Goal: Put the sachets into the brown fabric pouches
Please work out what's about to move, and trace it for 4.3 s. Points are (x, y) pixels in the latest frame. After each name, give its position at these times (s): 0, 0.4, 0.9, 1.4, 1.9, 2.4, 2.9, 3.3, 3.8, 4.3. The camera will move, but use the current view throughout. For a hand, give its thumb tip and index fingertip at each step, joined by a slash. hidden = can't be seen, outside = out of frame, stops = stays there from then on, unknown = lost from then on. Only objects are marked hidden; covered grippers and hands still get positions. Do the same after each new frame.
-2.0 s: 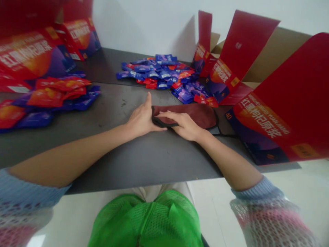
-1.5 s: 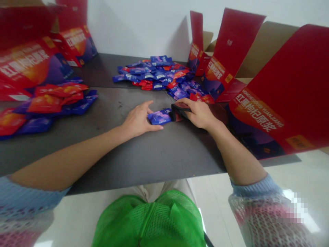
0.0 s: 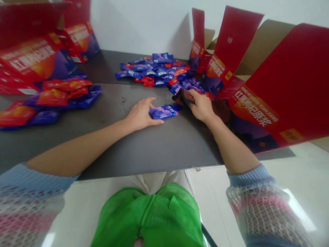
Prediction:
brown fabric pouch with black trim: (206, 108) (183, 109) (187, 108) (190, 110) (192, 112) (200, 106) (192, 114) (198, 112) (186, 110) (203, 112)
blue sachet: (164, 112) (158, 118) (160, 114) (166, 114) (159, 113) (168, 112) (157, 115) (165, 114) stops
left hand: (163, 123)/(156, 99) (163, 122)/(153, 91) (163, 123)/(154, 92) (165, 124)/(149, 83) (165, 123)/(150, 83) (164, 122)/(152, 86) (163, 122)/(154, 90) (163, 122)/(155, 92) stops
right hand: (191, 103)/(186, 96) (166, 116)/(156, 110) (168, 108)/(167, 111) unknown

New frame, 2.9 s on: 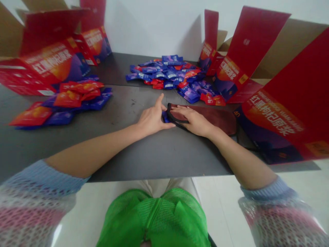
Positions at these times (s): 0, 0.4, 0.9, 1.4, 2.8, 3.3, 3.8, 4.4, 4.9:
brown fabric pouch with black trim: (203, 118) (209, 115) (197, 113) (215, 116) (207, 120) (217, 118) (194, 116) (207, 115) (211, 113)
blue sachet: (166, 118) (175, 117) (174, 116) (173, 115) (168, 116) (175, 115) (173, 116) (171, 117) (174, 116)
right hand: (177, 122)/(169, 111) (191, 114)/(182, 109) (184, 121)/(170, 117) (203, 116)/(187, 112) (185, 117)/(174, 108) (192, 106)/(190, 96) (174, 125)/(162, 114) (183, 116)/(177, 107) (198, 113)/(184, 104)

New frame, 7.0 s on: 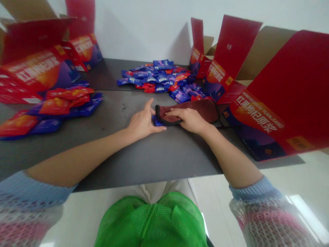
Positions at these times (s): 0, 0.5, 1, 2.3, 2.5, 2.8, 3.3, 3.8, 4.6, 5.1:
brown fabric pouch with black trim: (188, 113) (196, 114) (185, 114) (186, 119) (183, 117) (192, 119) (187, 119) (195, 118) (192, 116) (185, 116)
blue sachet: (158, 121) (165, 121) hidden hidden hidden (162, 117) (162, 122) stops
left hand: (163, 128)/(153, 98) (165, 128)/(155, 102) (165, 129)/(154, 101) (164, 127)/(148, 95) (164, 128)/(150, 96) (163, 128)/(152, 95) (163, 128)/(150, 93) (163, 128)/(153, 94) (163, 128)/(149, 91) (163, 132)/(149, 91)
right hand: (177, 120)/(165, 117) (182, 115)/(173, 107) (166, 123)/(158, 116) (166, 126)/(156, 113) (166, 124)/(156, 122) (174, 127)/(166, 126) (171, 117)/(164, 108) (176, 121)/(169, 111) (176, 121)/(166, 111) (170, 117)/(164, 117)

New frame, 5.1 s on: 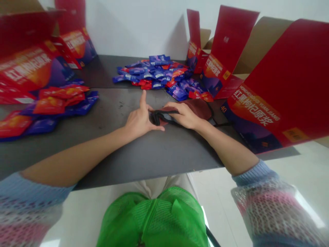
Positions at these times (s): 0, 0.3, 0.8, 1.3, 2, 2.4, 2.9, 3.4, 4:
brown fabric pouch with black trim: (182, 112) (195, 112) (201, 94) (192, 114) (194, 105) (195, 95) (177, 120) (176, 118) (195, 108)
blue sachet: (159, 117) (160, 117) (166, 117) (161, 119) (163, 118) (158, 111) hidden hidden (158, 119)
left hand: (161, 129)/(145, 88) (162, 128)/(146, 90) (160, 126)/(151, 92) (160, 126)/(149, 91) (160, 126)/(159, 107) (148, 106)/(145, 116) (147, 123)/(153, 125) (151, 123)/(157, 121) (150, 115)/(154, 118)
right hand: (167, 114)/(161, 113) (179, 110)/(172, 108) (202, 88)/(197, 79) (175, 115)/(168, 107) (174, 106)/(168, 101) (194, 87)/(187, 82) (155, 129)/(145, 113) (171, 129)/(149, 131) (180, 113)/(166, 110)

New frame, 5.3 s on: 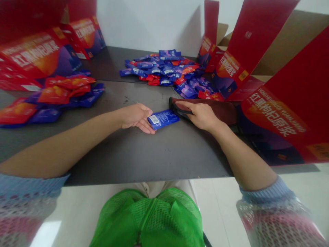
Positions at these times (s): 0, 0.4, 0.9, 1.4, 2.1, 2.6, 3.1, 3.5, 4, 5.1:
brown fabric pouch with black trim: (206, 112) (200, 114) (178, 120) (188, 115) (184, 122) (186, 122) (210, 109) (176, 120) (197, 111) (205, 113)
blue sachet: (163, 119) (160, 120) (154, 121) (149, 123) (156, 118) (157, 121) (158, 123) (144, 124) (156, 123) (156, 119)
left hand: (156, 115)/(155, 120) (155, 115)/(157, 117) (156, 109)/(162, 113) (150, 116)/(156, 117) (153, 122)/(161, 119) (154, 121)/(164, 118) (156, 121)/(164, 118) (152, 124)/(161, 120) (156, 122)/(162, 118) (154, 120)/(160, 117)
right hand: (184, 112)/(176, 101) (177, 120)/(170, 108) (158, 140)/(140, 126) (177, 127)/(162, 132) (173, 127)/(159, 128) (167, 136)/(158, 131) (190, 102)/(185, 101) (159, 132)/(147, 129) (181, 112)/(170, 108) (190, 115)/(179, 112)

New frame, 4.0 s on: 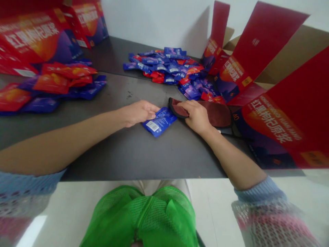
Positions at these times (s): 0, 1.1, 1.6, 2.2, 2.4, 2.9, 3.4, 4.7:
brown fabric pouch with black trim: (200, 113) (209, 115) (187, 120) (202, 126) (206, 122) (198, 117) (183, 122) (199, 113)
left hand: (159, 120)/(166, 117) (158, 118)/(164, 115) (158, 117)/(160, 111) (159, 123)/(161, 121) (158, 123)/(161, 121) (153, 116)/(159, 115) (160, 118)/(165, 113) (161, 119)/(162, 115)
right hand: (185, 112)/(174, 107) (193, 116)/(183, 112) (179, 120)/(168, 107) (175, 112)/(173, 112) (182, 109)/(180, 108) (185, 108)/(179, 100) (161, 127)/(160, 130) (182, 111)/(172, 107)

